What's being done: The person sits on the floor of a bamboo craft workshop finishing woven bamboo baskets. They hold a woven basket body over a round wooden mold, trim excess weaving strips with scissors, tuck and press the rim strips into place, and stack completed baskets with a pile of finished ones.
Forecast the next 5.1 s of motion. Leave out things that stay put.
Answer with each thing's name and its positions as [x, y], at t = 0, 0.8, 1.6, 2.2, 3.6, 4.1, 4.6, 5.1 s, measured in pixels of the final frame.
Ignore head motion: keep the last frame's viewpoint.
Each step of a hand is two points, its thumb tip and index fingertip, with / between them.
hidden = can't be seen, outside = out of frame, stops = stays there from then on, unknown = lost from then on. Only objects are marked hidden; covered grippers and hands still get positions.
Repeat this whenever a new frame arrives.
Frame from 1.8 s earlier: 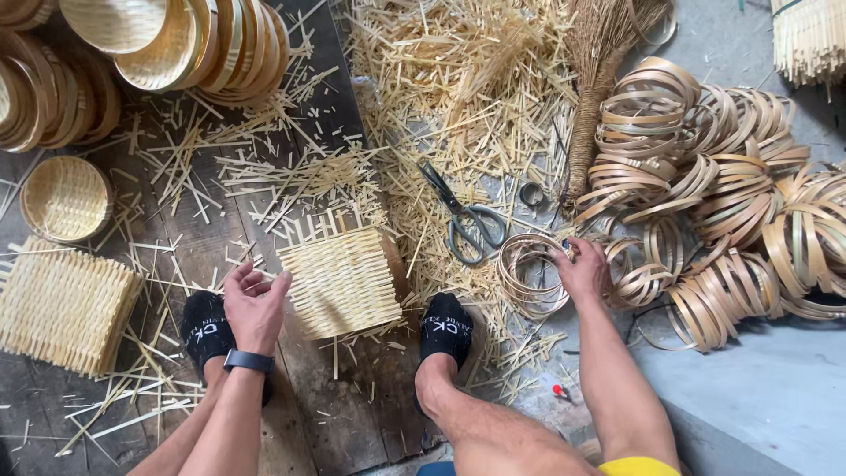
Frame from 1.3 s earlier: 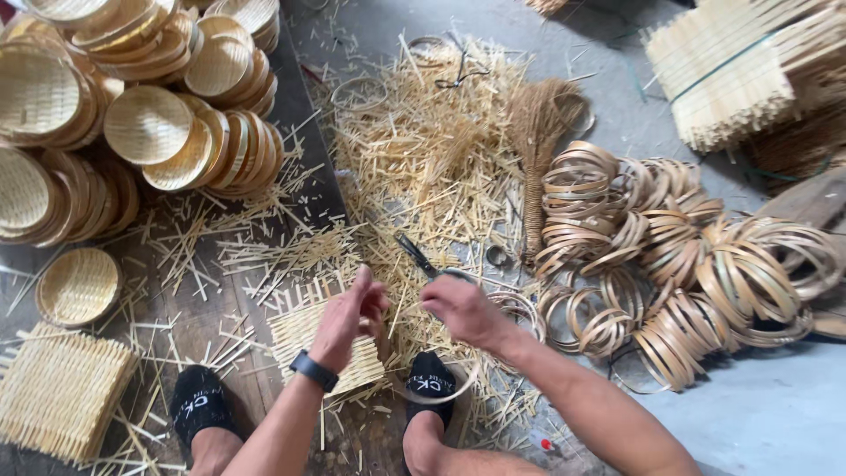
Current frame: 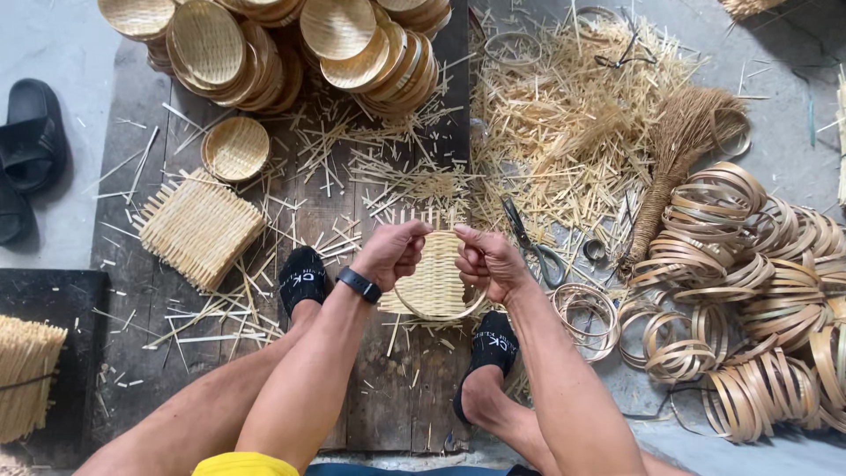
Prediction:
woven bamboo basket mat: [434, 275] [434, 275] [434, 275] [434, 275] [429, 264] [424, 249] [422, 254] [431, 264]
bamboo rim ring: [440, 275] [439, 266] [427, 272] [421, 274] [437, 281] [432, 273] [427, 267] [427, 258]
left hand: [426, 227]/[415, 244] [412, 226]/[409, 243] [397, 256]/[392, 250] [388, 268]/[385, 260] [435, 248]/[437, 241] [434, 235]/[432, 233] [435, 243]/[431, 226] [426, 288]/[430, 281]
right hand: [462, 226]/[477, 255] [484, 235]/[466, 252] [461, 265]/[459, 261] [454, 267]/[456, 261] [424, 305]/[427, 321] [454, 253]/[459, 260] [482, 229]/[483, 237] [536, 284]/[547, 269]

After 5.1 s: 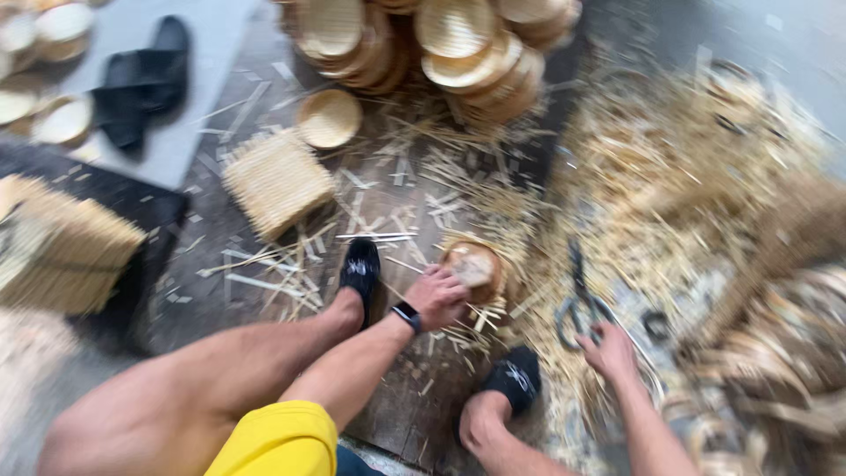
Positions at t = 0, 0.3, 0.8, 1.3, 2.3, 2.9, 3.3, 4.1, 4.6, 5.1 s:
bamboo rim ring: [472, 272] [472, 276] [473, 277] [478, 281] [477, 287] [472, 283] [475, 284] [478, 288] [472, 287] [473, 294]
round wooden mold: [472, 270] [472, 276] [475, 277] [479, 283] [477, 287] [474, 285] [476, 285] [479, 289] [474, 290] [474, 296]
large metal scissors: [580, 299] [579, 308] [551, 325] [533, 309] [530, 303] [529, 300] [526, 299] [522, 297] [529, 297] [578, 298]
left hand: [462, 301]/[468, 296] [490, 285]/[498, 253] [478, 309]/[493, 266] [484, 309]/[487, 276] [471, 305]/[479, 265] [482, 310]/[494, 278] [480, 304]/[497, 292] [471, 306]/[492, 275] [462, 306]/[493, 292] [474, 284]/[461, 263]
right hand: [576, 334]/[592, 323] [564, 335]/[589, 323] [537, 340]/[561, 338] [533, 327]/[556, 322] [540, 320]/[558, 314] [532, 322]/[558, 313] [533, 320]/[555, 314] [531, 320]/[555, 316] [542, 315]/[554, 315] [559, 329]/[592, 317]

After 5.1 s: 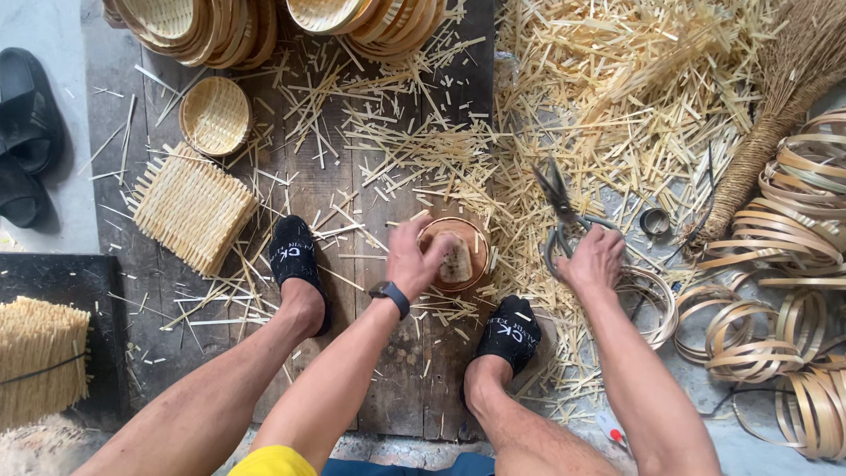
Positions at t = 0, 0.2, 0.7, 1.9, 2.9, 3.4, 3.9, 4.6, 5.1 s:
woven bamboo basket mat: [452, 254] [451, 258] [457, 268] [427, 254] [214, 116] stops
bamboo rim ring: [452, 254] [450, 258] [456, 269] [431, 251] hidden hidden hidden hidden hidden
round wooden mold: [453, 255] [452, 259] [458, 263] [496, 269] [451, 247] [455, 246] hidden hidden hidden
woven bamboo basket mat: [192, 208] [192, 208] [192, 208] [192, 208] [192, 208] [209, 222] [400, 245] [433, 252] [433, 255]
left hand: [449, 244]/[430, 224] [444, 225]/[436, 211] [440, 235]/[441, 233] [419, 209]/[422, 223] [311, 206]/[296, 186] [230, 241]/[235, 236] [413, 282]/[422, 276] [403, 250]/[394, 242] [378, 234]/[345, 218]
right hand: [557, 255]/[589, 232] [493, 253]/[497, 241] [491, 265]/[486, 269] [514, 273]/[498, 267] [475, 260]/[471, 249] [480, 261]/[476, 252] [499, 247]/[487, 240] [470, 251]/[483, 236] [652, 294]/[678, 294]

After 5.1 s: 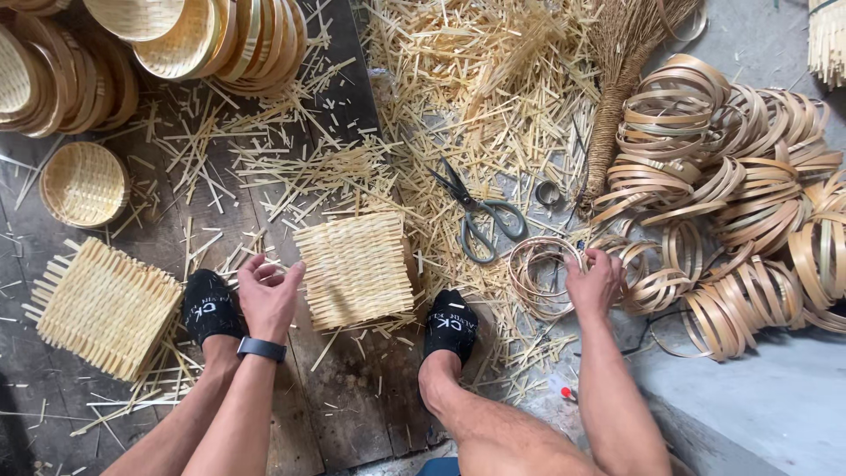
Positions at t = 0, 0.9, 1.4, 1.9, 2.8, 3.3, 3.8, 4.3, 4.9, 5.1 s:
bamboo rim ring: [547, 272] [455, 296] [423, 352] [344, 254] [361, 267] [375, 258] stops
left hand: [300, 265]/[263, 258] [415, 251]/[431, 250] [339, 228]/[374, 294] [259, 222]/[291, 238] [310, 225]/[310, 253] [333, 255]/[328, 251] [336, 260]/[327, 258] [338, 259]/[327, 255] [334, 261]/[326, 255] [367, 234]/[369, 222]
right hand: [568, 257]/[588, 251] [472, 268]/[475, 234] [383, 297]/[380, 295] [410, 208]/[390, 229] [402, 228]/[396, 253] [401, 243]/[406, 230] [408, 247]/[410, 239] [406, 246]/[409, 235] [403, 253]/[410, 240] [378, 290]/[384, 311]

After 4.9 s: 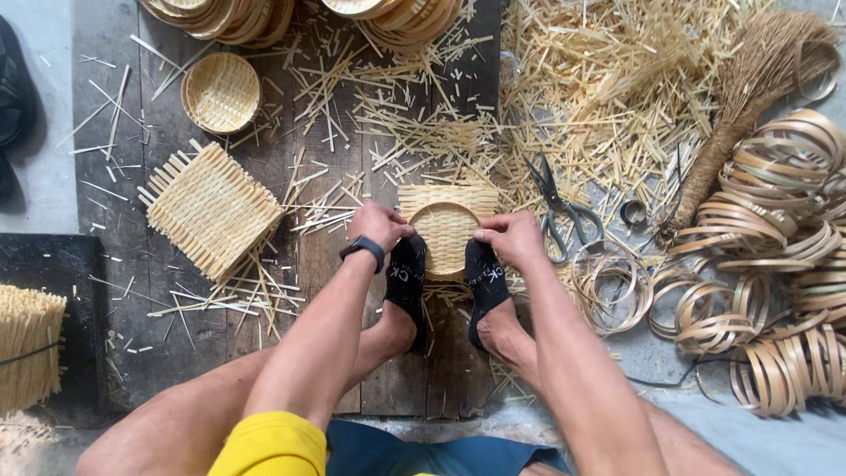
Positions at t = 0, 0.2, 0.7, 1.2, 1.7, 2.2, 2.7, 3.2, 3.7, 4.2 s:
round wooden mold: hidden hidden hidden hidden hidden hidden [443, 223] [454, 230] [457, 232] [462, 235]
large metal scissors: [559, 208] [559, 208] [559, 208] [559, 208] [559, 208] [559, 208] [554, 212] [556, 242] [519, 246] [523, 241]
woven bamboo basket mat: [448, 227] [461, 226] [456, 205] [453, 200] [443, 205] [455, 216] [466, 220] [482, 213] [481, 220] [484, 222]
bamboo rim ring: [444, 238] [448, 238] [451, 216] [447, 217] [437, 221] [448, 217] [443, 223] [454, 228] [457, 231] [462, 234]
left hand: [407, 225]/[401, 218] [449, 208]/[454, 196] [449, 176]/[450, 171] [449, 175]/[446, 172] [412, 193]/[409, 193] [446, 204]/[449, 174] [441, 257]/[428, 228] [465, 249]/[478, 222] [468, 258]/[463, 211] [477, 262]/[468, 218]
right hand: [476, 235]/[484, 225] [442, 263]/[441, 285] [457, 246]/[455, 260] [469, 199]/[479, 207] [425, 177]/[441, 186] [584, 180]/[584, 177] [541, 248]/[566, 220] [529, 272]/[542, 272] [531, 263]/[545, 255] [535, 251]/[547, 242]

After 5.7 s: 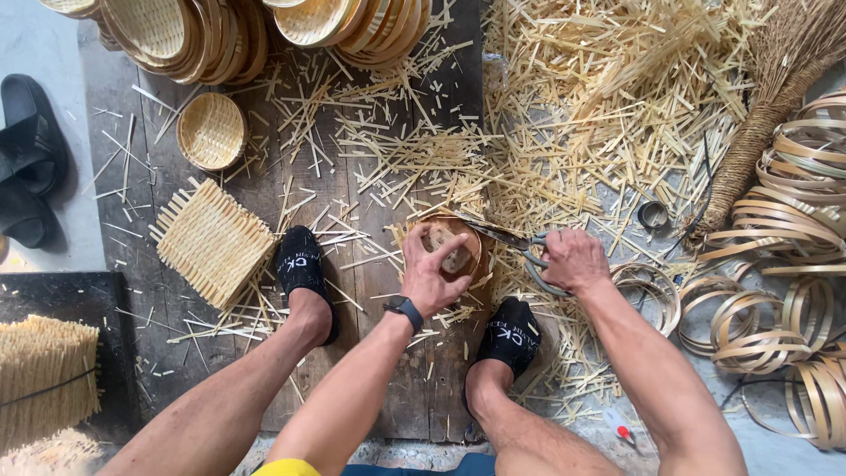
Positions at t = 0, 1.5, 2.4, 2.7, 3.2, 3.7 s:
round wooden mold: [449, 251] [450, 251] [454, 255] [456, 272] stops
large metal scissors: [521, 246] [509, 240] [567, 221] stops
woven bamboo basket mat: [447, 251] [453, 248] [455, 255] [455, 267] stops
bamboo rim ring: [449, 251] [450, 250] [454, 255] [455, 267] stops
left hand: [460, 281]/[462, 239] [451, 279]/[469, 236] [449, 242]/[433, 214] [453, 242]/[453, 230] [449, 242]/[444, 236] [428, 262]/[432, 262]
right hand: [548, 251]/[556, 247] [525, 256]/[546, 244] [559, 254]/[590, 234] [481, 262]/[486, 250] [489, 262]/[487, 262] [485, 272]/[486, 277]

